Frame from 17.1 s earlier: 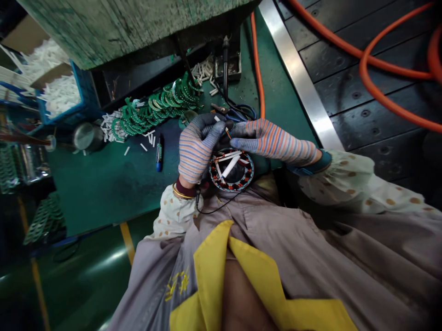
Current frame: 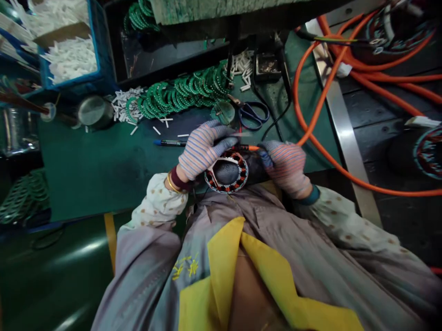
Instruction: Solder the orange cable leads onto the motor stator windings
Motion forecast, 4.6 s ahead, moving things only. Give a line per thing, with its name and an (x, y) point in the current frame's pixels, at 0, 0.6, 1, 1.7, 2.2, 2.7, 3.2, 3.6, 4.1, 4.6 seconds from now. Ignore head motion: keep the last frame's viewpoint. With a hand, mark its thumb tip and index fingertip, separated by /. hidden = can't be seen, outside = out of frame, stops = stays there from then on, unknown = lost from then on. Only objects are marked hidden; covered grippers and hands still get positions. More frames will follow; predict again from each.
black soldering iron: (280, 52) (280, 52) (280, 52) (280, 52) (280, 52) (280, 52) (280, 52) (280, 52) (280, 52) (299, 50)
blue-handled scissors: (250, 112) (250, 112) (250, 112) (250, 112) (250, 112) (251, 115) (261, 100) (266, 101) stops
small red-handled brush: (240, 123) (240, 123) (240, 123) (240, 123) (240, 123) (240, 123) (240, 123) (239, 115) (247, 109) (245, 108)
left hand: (236, 140)/(231, 139) (224, 122)/(216, 118) (219, 119)/(216, 119) (228, 121)/(220, 124) (233, 147)/(231, 145) (233, 141)/(231, 132) (219, 114)/(225, 113) (222, 113)/(225, 109) (216, 113)/(220, 104) (236, 134)/(224, 139)
right hand: (260, 153)/(258, 152) (226, 135)/(227, 139) (224, 136)/(226, 139) (225, 134)/(232, 147) (239, 141)/(233, 142) (242, 110)/(251, 113) (253, 117)/(256, 112) (241, 124)/(237, 114) (248, 124)/(244, 116) (251, 83)/(246, 100)

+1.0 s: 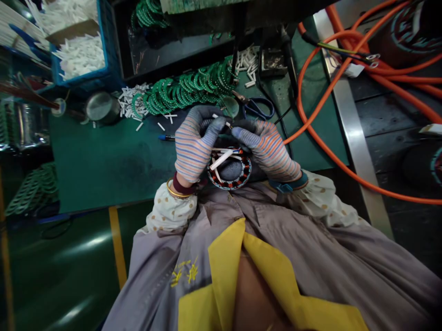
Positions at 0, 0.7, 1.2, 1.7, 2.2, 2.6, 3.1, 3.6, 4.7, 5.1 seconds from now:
black soldering iron: (287, 48) (287, 48) (287, 48) (287, 48) (287, 48) (287, 48) (287, 48) (306, 41) (265, 140) (259, 155)
blue-handled scissors: (256, 107) (256, 107) (256, 107) (255, 111) (266, 95) (271, 95) stops
small red-handled brush: (245, 118) (245, 118) (245, 118) (245, 118) (245, 118) (243, 110) (251, 104) stops
left hand: (222, 113)/(219, 113) (231, 114)/(223, 119) (236, 142)/(234, 140) (236, 136)/(234, 127) (223, 109)/(229, 108) (226, 108)/(228, 104) (220, 108)/(224, 99) (240, 128)/(227, 134) (228, 125)/(226, 121) (228, 129)/(223, 124)
right hand: (227, 128)/(229, 133) (229, 126)/(235, 141) (242, 135)/(236, 137) (246, 106)/(255, 109) (257, 113)/(260, 108) (244, 120)/(241, 109) (252, 119)/(248, 111) (256, 76)/(251, 94) (250, 145)/(246, 140) (247, 160)/(244, 158)

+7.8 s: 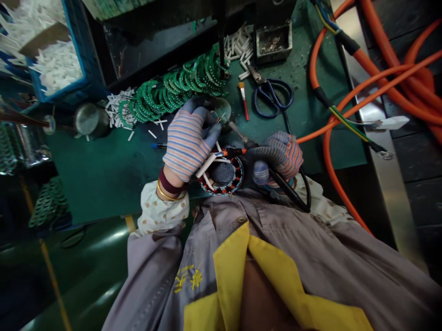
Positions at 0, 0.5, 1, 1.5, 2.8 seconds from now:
black soldering iron: (257, 153) (240, 129) hidden hidden (239, 127)
right hand: (235, 149)/(233, 145) (228, 132)/(222, 117) unknown

